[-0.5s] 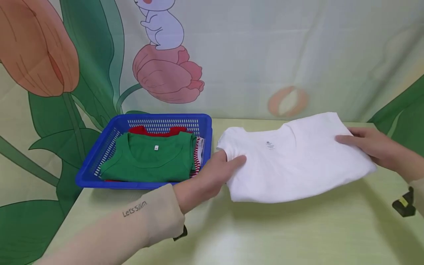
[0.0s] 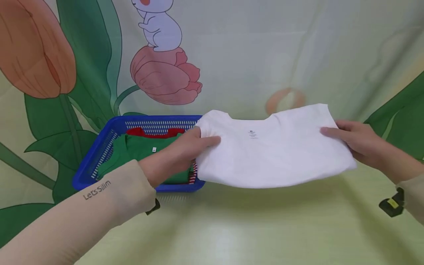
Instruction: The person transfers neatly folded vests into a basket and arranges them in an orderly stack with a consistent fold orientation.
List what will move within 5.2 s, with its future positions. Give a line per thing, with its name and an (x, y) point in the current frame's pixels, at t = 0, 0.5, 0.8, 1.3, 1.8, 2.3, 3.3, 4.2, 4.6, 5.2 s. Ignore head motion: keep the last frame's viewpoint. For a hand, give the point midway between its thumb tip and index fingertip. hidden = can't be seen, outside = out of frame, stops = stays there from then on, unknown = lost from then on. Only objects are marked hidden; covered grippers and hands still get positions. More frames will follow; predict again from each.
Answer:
folded white vest: (274, 149) (241, 141) (217, 137) (181, 135) (153, 137) (142, 141) (139, 150) (142, 154) (144, 155) (147, 155)
left hand: (212, 137) (187, 126) (167, 122) (137, 117) (113, 121) (105, 127) (105, 135) (107, 138) unknown
right hand: (304, 129) (278, 125) (259, 122) (230, 122) (206, 126) (194, 130) (182, 142) (183, 145) (186, 146) (194, 136)

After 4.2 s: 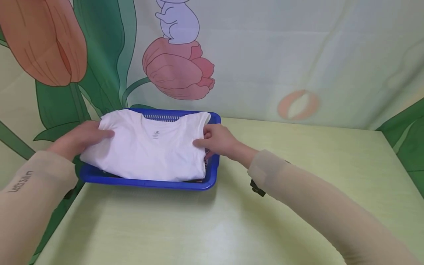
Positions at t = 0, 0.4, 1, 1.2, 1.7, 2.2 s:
right hand: (193, 142) (196, 143) (206, 133) (206, 136) (220, 138) (246, 143)

